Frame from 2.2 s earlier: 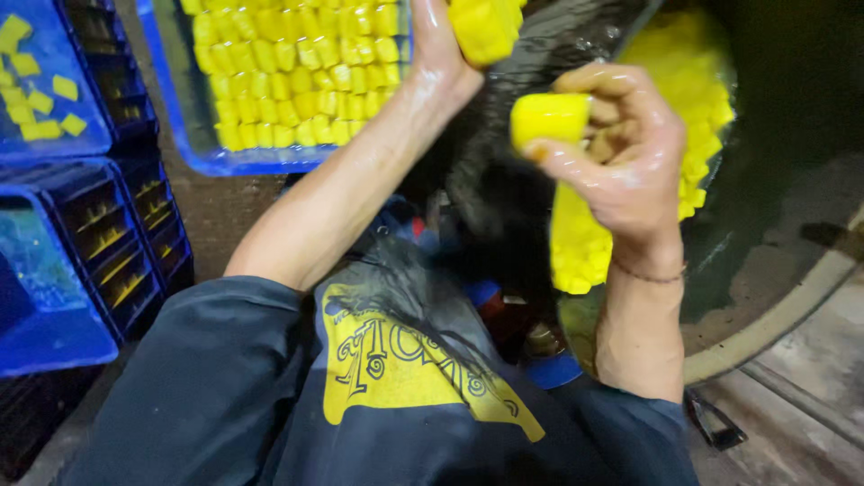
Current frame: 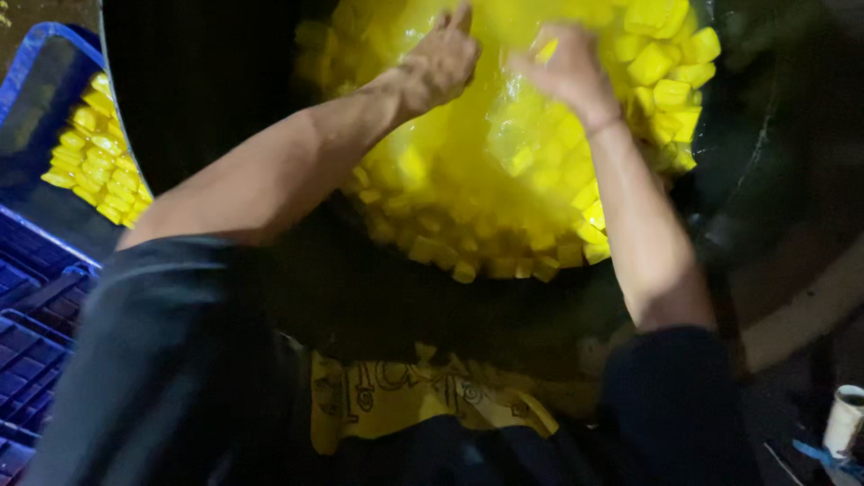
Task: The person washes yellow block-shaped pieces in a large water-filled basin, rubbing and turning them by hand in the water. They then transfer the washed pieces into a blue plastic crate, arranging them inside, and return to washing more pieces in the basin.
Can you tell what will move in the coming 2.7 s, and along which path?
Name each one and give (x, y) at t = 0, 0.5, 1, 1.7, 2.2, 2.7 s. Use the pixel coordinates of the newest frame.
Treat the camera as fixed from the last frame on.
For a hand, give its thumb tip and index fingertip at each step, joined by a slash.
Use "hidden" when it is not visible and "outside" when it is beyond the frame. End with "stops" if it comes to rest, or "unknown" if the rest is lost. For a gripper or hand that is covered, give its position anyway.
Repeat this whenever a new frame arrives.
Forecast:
stack of yellow tofu blocks: hidden (468, 60) (469, 39) hidden hidden (258, 134)
left hand: (461, 54)/(465, 50) (465, 67)/(475, 55) (464, 1)/(486, 6) unknown

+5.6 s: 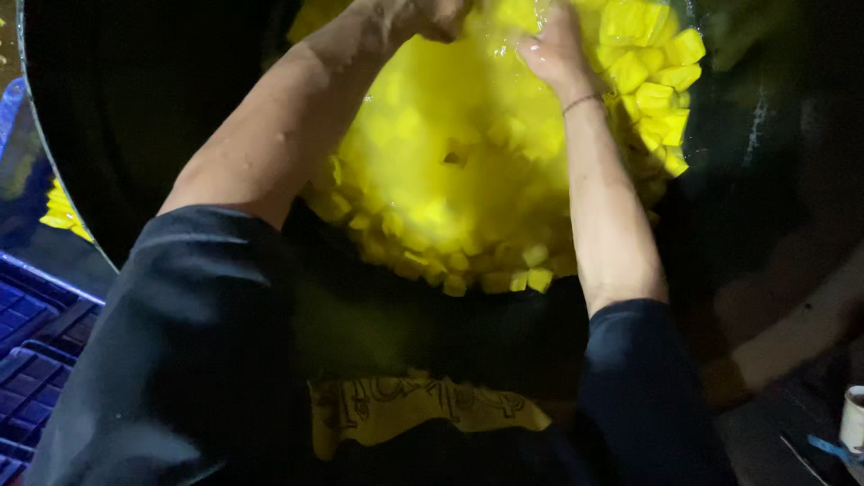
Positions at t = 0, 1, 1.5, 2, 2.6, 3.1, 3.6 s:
stack of yellow tofu blocks: hidden hidden hidden (245, 146) (264, 228) hidden hidden
yellow tofu block: hidden hidden hidden (166, 374) (240, 222) hidden hidden

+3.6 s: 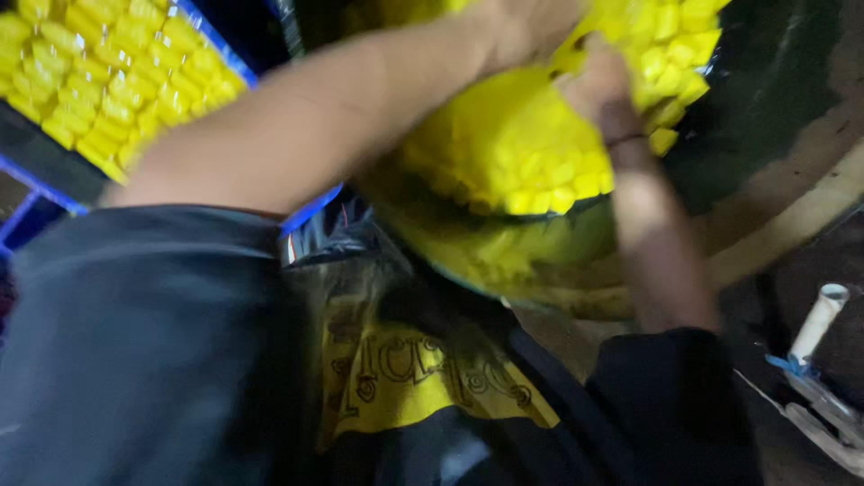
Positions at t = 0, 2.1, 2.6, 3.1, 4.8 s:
yellow tofu block: hidden hidden (522, 46) (239, 102) hidden
right hand: (544, 66)/(564, 28) outside (516, 40)/(510, 22) (241, 202)/(193, 120) (489, 128)/(493, 109)

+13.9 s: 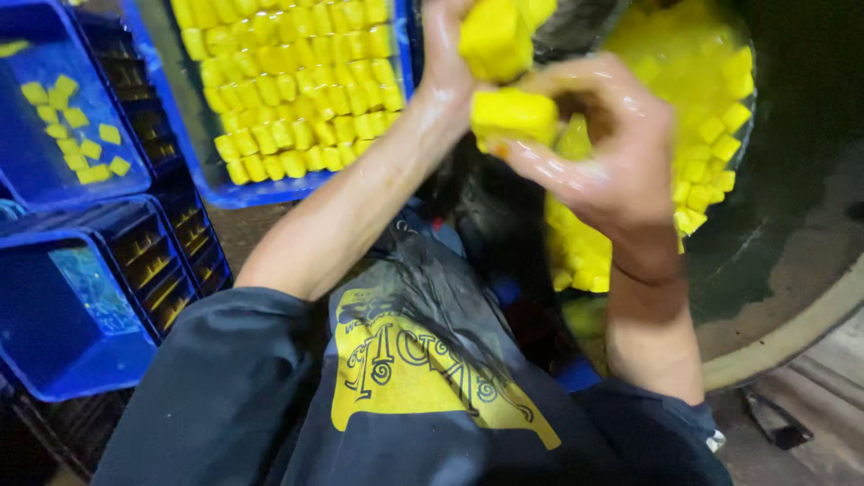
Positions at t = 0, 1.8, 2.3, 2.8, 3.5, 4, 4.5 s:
stack of yellow tofu blocks: hidden hidden hidden hidden (641, 122) (578, 81) (487, 23)
left hand: outside (579, 189)/(575, 183) (573, 131)/(578, 126) (587, 117)/(595, 113) unknown
right hand: (493, 141)/(529, 64) (540, 207)/(551, 203) (609, 156)/(606, 152) (641, 52)/(651, 63) (663, 112)/(669, 102) (548, 144)/(564, 138) (547, 133)/(576, 84)

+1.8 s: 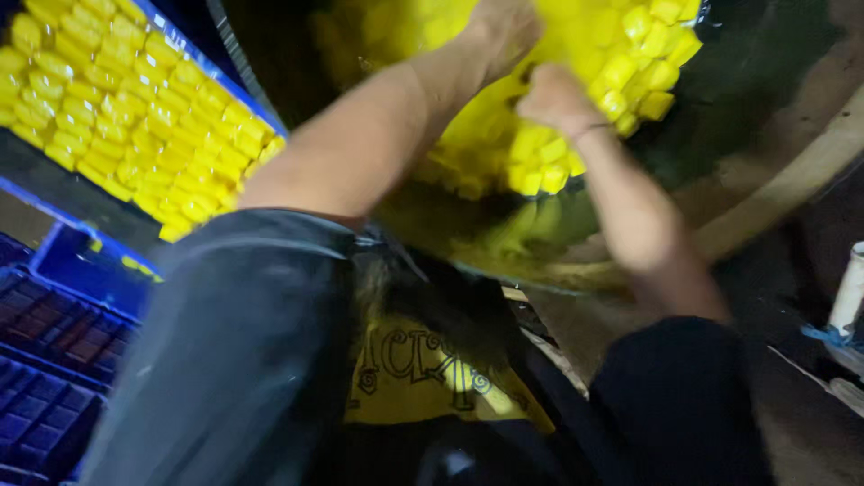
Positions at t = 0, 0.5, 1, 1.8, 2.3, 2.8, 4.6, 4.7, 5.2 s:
left hand: (530, 49)/(526, 43) outside outside unknown
right hand: (503, 98)/(516, 84) outside outside outside (472, 22)/outside (278, 91)/(259, 10) (518, 55)/(517, 34) (514, 57)/(514, 40) outside

